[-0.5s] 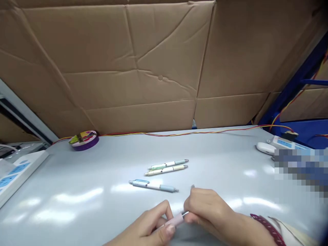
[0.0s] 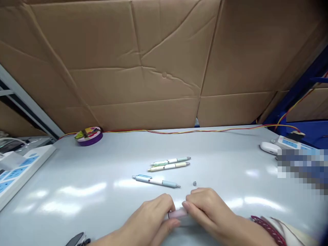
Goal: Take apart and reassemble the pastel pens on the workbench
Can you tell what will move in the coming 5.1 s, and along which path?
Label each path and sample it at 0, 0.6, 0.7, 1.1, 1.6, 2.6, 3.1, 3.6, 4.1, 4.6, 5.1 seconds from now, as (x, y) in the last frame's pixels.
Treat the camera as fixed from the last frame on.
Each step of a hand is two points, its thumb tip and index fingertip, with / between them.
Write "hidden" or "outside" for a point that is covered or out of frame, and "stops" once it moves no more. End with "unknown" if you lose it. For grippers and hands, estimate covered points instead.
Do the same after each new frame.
pastel pink pen: (172, 215) (174, 207) (168, 213) (169, 211) (166, 212) (172, 209) (169, 207) (164, 192) (164, 185) (149, 179) (156, 177)
silver cone pen tip: (187, 205) (187, 202) (188, 202) (187, 205) (188, 205) (193, 202) (201, 173) (200, 173) (200, 173) (200, 174) hidden
left hand: (175, 220)/(168, 224) (176, 202)/(174, 211) (180, 213)/(178, 209) (179, 210)/(181, 216) (177, 214)/(180, 212) (171, 213)/(187, 207) (171, 209)/(172, 207) (165, 194)/(168, 194) (163, 187)/(167, 187) (165, 199)/(174, 202) (165, 197)/(167, 199)
right hand: (187, 203)/(191, 220) (189, 212)/(183, 204) (188, 214)/(188, 209) (186, 209)/(191, 207) (187, 207)/(184, 207) (195, 199)/(196, 206) (195, 171)/(210, 183) (197, 164)/(196, 163) (202, 165)/(196, 164) (204, 176)/(194, 175) (197, 166)/(191, 163)

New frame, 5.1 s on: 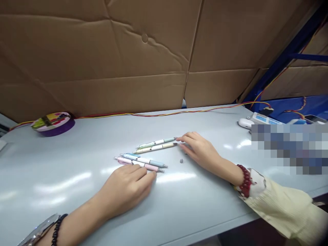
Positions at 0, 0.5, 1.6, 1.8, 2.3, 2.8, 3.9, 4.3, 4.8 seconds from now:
pastel yellow pen: (156, 148) (155, 148) (165, 218) (163, 217) (154, 215) (137, 219) (138, 210) (139, 204) (141, 198)
silver cone pen tip: (176, 144) hidden (175, 207) (175, 210) hidden hidden (167, 184) (167, 178) (166, 176)
left hand: (150, 177)/(153, 179) (149, 176)/(157, 175) (177, 230)/(154, 225) (176, 230)/(151, 221) (169, 207)/(154, 205) (167, 203)/(159, 193) (165, 191)/(159, 195) (163, 183)/(157, 191) (161, 181)/(158, 192)
right hand: (182, 145)/(176, 143) (174, 145)/(172, 145) (175, 230)/(186, 210) (177, 237)/(188, 213) (166, 195)/(184, 201) (164, 190)/(175, 201) (165, 189)/(172, 193) (165, 184)/(161, 180) (167, 177)/(162, 180)

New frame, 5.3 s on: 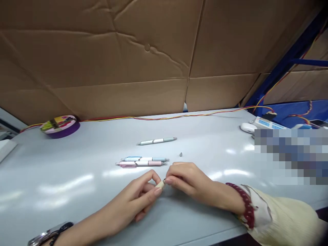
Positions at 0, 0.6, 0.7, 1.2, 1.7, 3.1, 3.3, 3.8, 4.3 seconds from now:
pastel yellow pen: (147, 198) (155, 196) (155, 196) (154, 196) (149, 188) (141, 170) stops
pastel green pen: (157, 141) (157, 141) (157, 141) (157, 141) (157, 141) (166, 178) (147, 225) (154, 198) (152, 201)
silver cone pen tip: (165, 180) (168, 185) (168, 184) (167, 185) (184, 148) hidden (183, 152) stops
silver cone pen tip: (175, 139) (175, 139) (175, 139) (175, 139) (175, 139) hidden (164, 198) (164, 192) hidden
left hand: (163, 188)/(160, 194) (162, 189)/(156, 208) (161, 189)/(156, 208) (162, 191)/(167, 184) (152, 190)/(163, 181) (149, 171)/(159, 174) (165, 213)/(161, 199) (162, 197)/(158, 213) (163, 204)/(158, 211)
right hand: (165, 180)/(170, 189) (174, 189)/(164, 185) (173, 191)/(164, 187) (173, 186)/(170, 187) (186, 148)/(183, 150) (186, 139)/(197, 155) (163, 191)/(174, 203) (166, 199)/(164, 200) (164, 201)/(175, 205)

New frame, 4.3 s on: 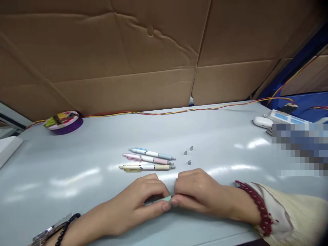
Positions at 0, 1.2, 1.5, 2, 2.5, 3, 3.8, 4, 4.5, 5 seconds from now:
pastel green pen: (159, 201) (159, 200) (159, 194) (160, 195) (159, 190) (156, 189) (152, 191) (152, 190) (151, 196) (153, 196)
silver cone pen tip: hidden (175, 195) (174, 186) (174, 189) (172, 183) (173, 180) (196, 147) stops
left hand: (172, 204)/(166, 211) (170, 202)/(166, 209) (169, 194)/(164, 204) (169, 196)/(164, 205) (169, 189)/(164, 200) (166, 190)/(172, 182) (162, 189)/(168, 181) (162, 189)/(172, 177) (163, 195)/(172, 185) (164, 194)/(170, 179)
right hand: (173, 202)/(183, 205) (176, 198)/(172, 196) (176, 192)/(175, 191) (175, 192)/(174, 190) (179, 183)/(176, 192) (176, 184)/(172, 182) (197, 150)/(191, 150) (197, 150)/(189, 143) (195, 146)/(189, 141) (181, 181)/(179, 184)

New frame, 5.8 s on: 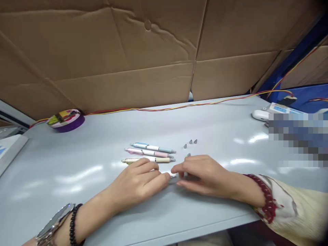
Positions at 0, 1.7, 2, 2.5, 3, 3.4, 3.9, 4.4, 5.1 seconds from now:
pastel green pen: (164, 178) (147, 169) (147, 169) (154, 167) (156, 173) (157, 178) (141, 201) (146, 200) (153, 207)
silver cone pen tip: (189, 155) (189, 155) hidden hidden hidden hidden (180, 185) (179, 193) (178, 196)
right hand: (179, 181)/(173, 175) (200, 138)/(197, 138) (197, 160)/(192, 161) (182, 152)/(177, 157) (177, 157)/(172, 160) (202, 149)/(195, 148) (186, 190)/(179, 182) (182, 196)/(176, 189) (183, 200)/(177, 193)

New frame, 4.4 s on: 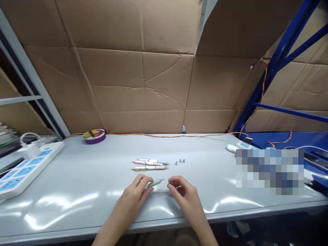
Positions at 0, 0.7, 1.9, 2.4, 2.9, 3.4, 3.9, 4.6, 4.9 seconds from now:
pastel yellow pen: (150, 168) (150, 168) (150, 168) (150, 168) (150, 168) (150, 168) (150, 168) (153, 178) (153, 188)
pastel green pen: (149, 186) (153, 189) (154, 190) (154, 190) (155, 191) (156, 192) (181, 171) (198, 161) (196, 162)
silver cone pen tip: (169, 185) (168, 186) (167, 188) (168, 189) (167, 188) (184, 188) (202, 188) (207, 173) (206, 174)
left hand: (150, 186)/(154, 184) (153, 190)/(158, 189) (153, 191)/(158, 190) (154, 191)/(159, 191) (154, 191)/(158, 191) (154, 193)/(159, 193) (153, 193)/(157, 175) (155, 194)/(152, 173) (152, 189)/(153, 186)
right hand: (170, 184)/(167, 183) (170, 185)/(167, 184) (169, 187)/(166, 186) (168, 187)/(168, 189) (168, 186)/(168, 190) (168, 186)/(172, 200) (196, 187)/(189, 194) (208, 173)/(207, 171) (202, 173)/(199, 167)

